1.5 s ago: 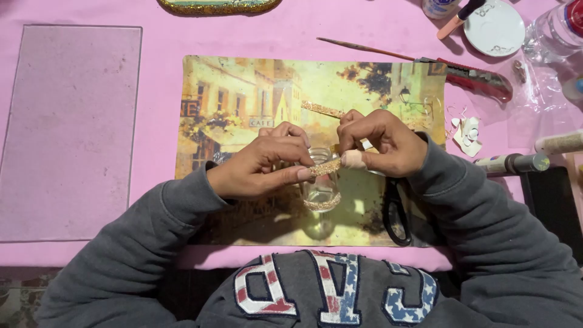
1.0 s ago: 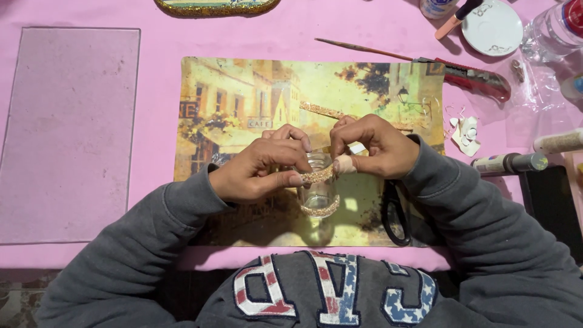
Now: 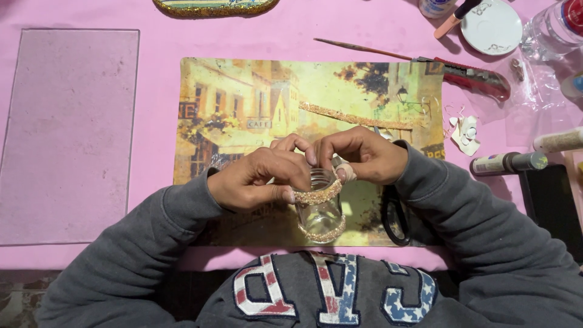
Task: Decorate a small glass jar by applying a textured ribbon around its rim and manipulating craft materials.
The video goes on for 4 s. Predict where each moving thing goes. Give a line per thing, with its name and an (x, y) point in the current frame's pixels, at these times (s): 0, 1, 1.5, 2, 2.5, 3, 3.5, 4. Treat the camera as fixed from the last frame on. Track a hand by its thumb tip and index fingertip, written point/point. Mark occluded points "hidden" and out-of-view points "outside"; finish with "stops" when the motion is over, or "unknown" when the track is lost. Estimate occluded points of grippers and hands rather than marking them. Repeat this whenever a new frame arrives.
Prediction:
small clear glass jar: (320, 206) (303, 162) (305, 163) (306, 167) (314, 173) (319, 177) (318, 179) (319, 186)
gold glitter ribbon strip: (328, 191) (357, 81) (353, 95) (356, 103) stops
gold glitter ribbon strip: (355, 119) (355, 119) (355, 119) (331, 114) (326, 159) (319, 167) (326, 169) (324, 178)
left hand: (299, 199)/(313, 198) (301, 177)/(300, 169) (304, 170)/(296, 167) (296, 157)/(299, 161) (303, 165)/(306, 166) (308, 170)/(312, 173) (309, 175)/(310, 179) (304, 183)/(308, 186)
right hand: (329, 175)/(324, 175) (363, 80)/(370, 86) (333, 121)/(335, 113) (352, 119)/(336, 110) (334, 157)/(340, 161) (326, 159)/(335, 164) (334, 158)/(337, 164) (331, 166)/(334, 158)

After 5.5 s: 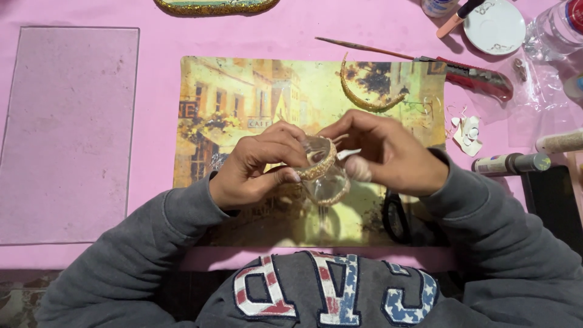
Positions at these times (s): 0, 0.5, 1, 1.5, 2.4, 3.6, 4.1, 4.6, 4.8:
small clear glass jar: (322, 170) (322, 156) (325, 150) (326, 143) (320, 148) (329, 128) (325, 123) (323, 129) (323, 129)
gold glitter ribbon strip: (361, 104) (361, 104) (361, 104) (361, 104) (361, 104) (361, 104) (361, 104) (349, 94) (348, 83)
gold glitter ribbon strip: (322, 166) (325, 155) (326, 149) (317, 138) (315, 143) (264, 89) (268, 98) stops
left hand: (302, 176)/(310, 172) (304, 176)/(314, 169) (302, 164)/(309, 157) (303, 150)/(305, 121) (300, 154)/(307, 119) (257, 105)/(256, 66) (286, 121)/(287, 95) (298, 136)/(301, 112) (296, 131)/(298, 108)
right hand: (340, 166)/(324, 140) (313, 182)/(324, 123) (324, 171)/(332, 122) (315, 163)/(324, 112) (316, 156)/(322, 119) (319, 143)/(328, 101) (317, 135)/(322, 99) (354, 102)/(354, 81) (355, 87)/(358, 85)

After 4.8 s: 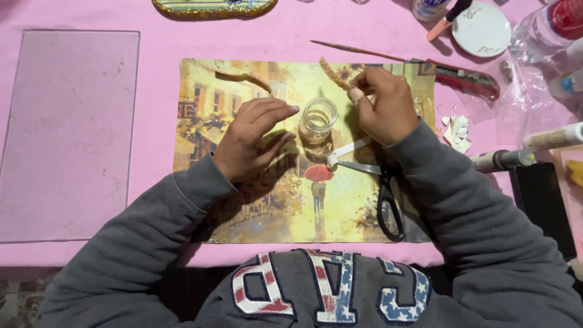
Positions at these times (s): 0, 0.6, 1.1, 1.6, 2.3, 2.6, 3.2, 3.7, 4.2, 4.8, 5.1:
gold glitter ribbon strip: (346, 85) (335, 158) (344, 176) (321, 147) (325, 171) (337, 157) (334, 183) (334, 186) (332, 191) (328, 192) (328, 195)
left hand: (294, 133)/(296, 110) (316, 138)/(319, 122) (318, 165)/(325, 148) (267, 120)/(263, 116) (276, 122)/(284, 111) (294, 156)/(296, 145) (320, 173)/(329, 163) (320, 179)/(325, 160) (323, 183)/(328, 174) (323, 188)/(327, 183) (322, 190)/(326, 186)
right hand: (352, 91)/(355, 89) (345, 160)/(336, 145) (340, 163)/(341, 172) (362, 143)/(353, 139) (358, 157)/(345, 157) (378, 138)/(363, 137) (336, 169)/(336, 167) (335, 176)/(336, 174) (325, 182)/(326, 186) (323, 185)/(323, 191) (322, 189)/(322, 195)

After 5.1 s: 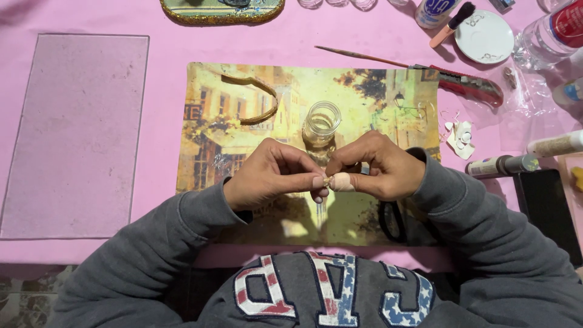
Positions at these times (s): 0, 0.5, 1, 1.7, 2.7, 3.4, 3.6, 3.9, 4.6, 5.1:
gold glitter ribbon strip: (328, 180) (325, 182) (327, 175) (327, 181) (324, 180) (324, 181) (323, 181) (321, 180) (318, 178) (322, 168)
left hand: (324, 184)/(328, 180) (324, 185)/(321, 185) (323, 178)/(321, 173) (325, 182)/(324, 184) (323, 182)/(324, 182) (320, 182)/(323, 182) (319, 182)/(320, 182) (320, 183)/(317, 185) (322, 170)/(317, 175) (313, 162)/(309, 165)
right hand: (324, 182)/(323, 188) (323, 182)/(321, 182) (323, 168)/(320, 168) (323, 175)/(321, 179) (323, 180)/(322, 185) (323, 177)/(324, 179) (322, 179)/(324, 181) (318, 178)/(319, 184) (332, 166)/(316, 184) (350, 176)/(348, 195)

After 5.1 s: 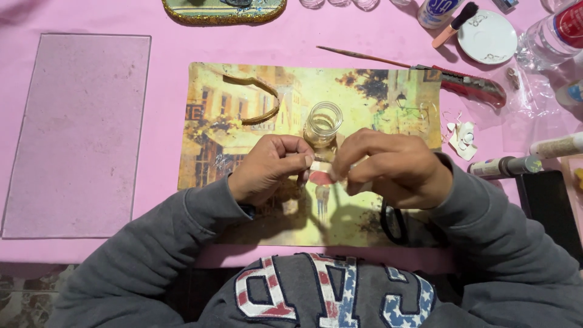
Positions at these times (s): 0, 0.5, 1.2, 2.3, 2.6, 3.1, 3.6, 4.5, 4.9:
small clear glass jar: (323, 125) (323, 125) (323, 125) (323, 125) (322, 127) (329, 183) (332, 187) stops
gold glitter ribbon strip: (324, 168) (337, 174) (363, 177) (337, 137) (342, 134) (347, 171) (339, 174) (352, 170) (349, 173)
left hand: (315, 161)/(311, 164) (316, 168)/(314, 170) (310, 157)/(314, 164) (339, 160)/(327, 119) (321, 143)/(324, 125) (319, 186)/(317, 178) (325, 187)/(323, 183) (328, 183)/(327, 182) (329, 188)/(326, 187)
right hand: (352, 175)/(350, 194) (380, 191)/(386, 191) (374, 175)/(345, 138) (350, 141)/(351, 142) (357, 134)/(359, 139) (355, 172)/(359, 176) (342, 176)/(352, 181) (335, 173)/(346, 177) (336, 176)/(346, 180)

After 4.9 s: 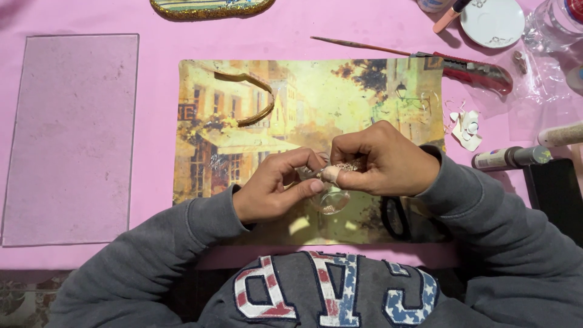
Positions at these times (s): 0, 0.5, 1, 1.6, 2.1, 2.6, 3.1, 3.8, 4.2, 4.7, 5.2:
small clear glass jar: (329, 185) (328, 188) (326, 190) (331, 197) (336, 204) (333, 203) (332, 197) (330, 197) (325, 191) stops
gold glitter ribbon strip: (345, 168) (336, 174) (332, 176) (332, 183) (334, 185) (335, 186) (334, 183) (329, 190) (325, 184) (333, 176) (333, 181)
left hand: (324, 183)/(322, 182) (326, 184)/(318, 188) (321, 181)/(317, 191) (324, 191)/(320, 197) (323, 193)/(321, 198) (320, 194)/(321, 197) (319, 189)/(323, 188) (315, 196)/(319, 191) (319, 186)/(317, 188) (317, 182)/(316, 185) (316, 184)/(314, 184)
right hand: (331, 171)/(342, 174) (333, 175)/(348, 181) (338, 171)/(346, 170) (334, 176)/(344, 175) (339, 172)/(348, 173) (346, 178)/(348, 160) (343, 177)/(333, 151) (332, 186)/(334, 188) (328, 182)/(329, 182) (342, 175)/(345, 168) (338, 176)/(342, 174)

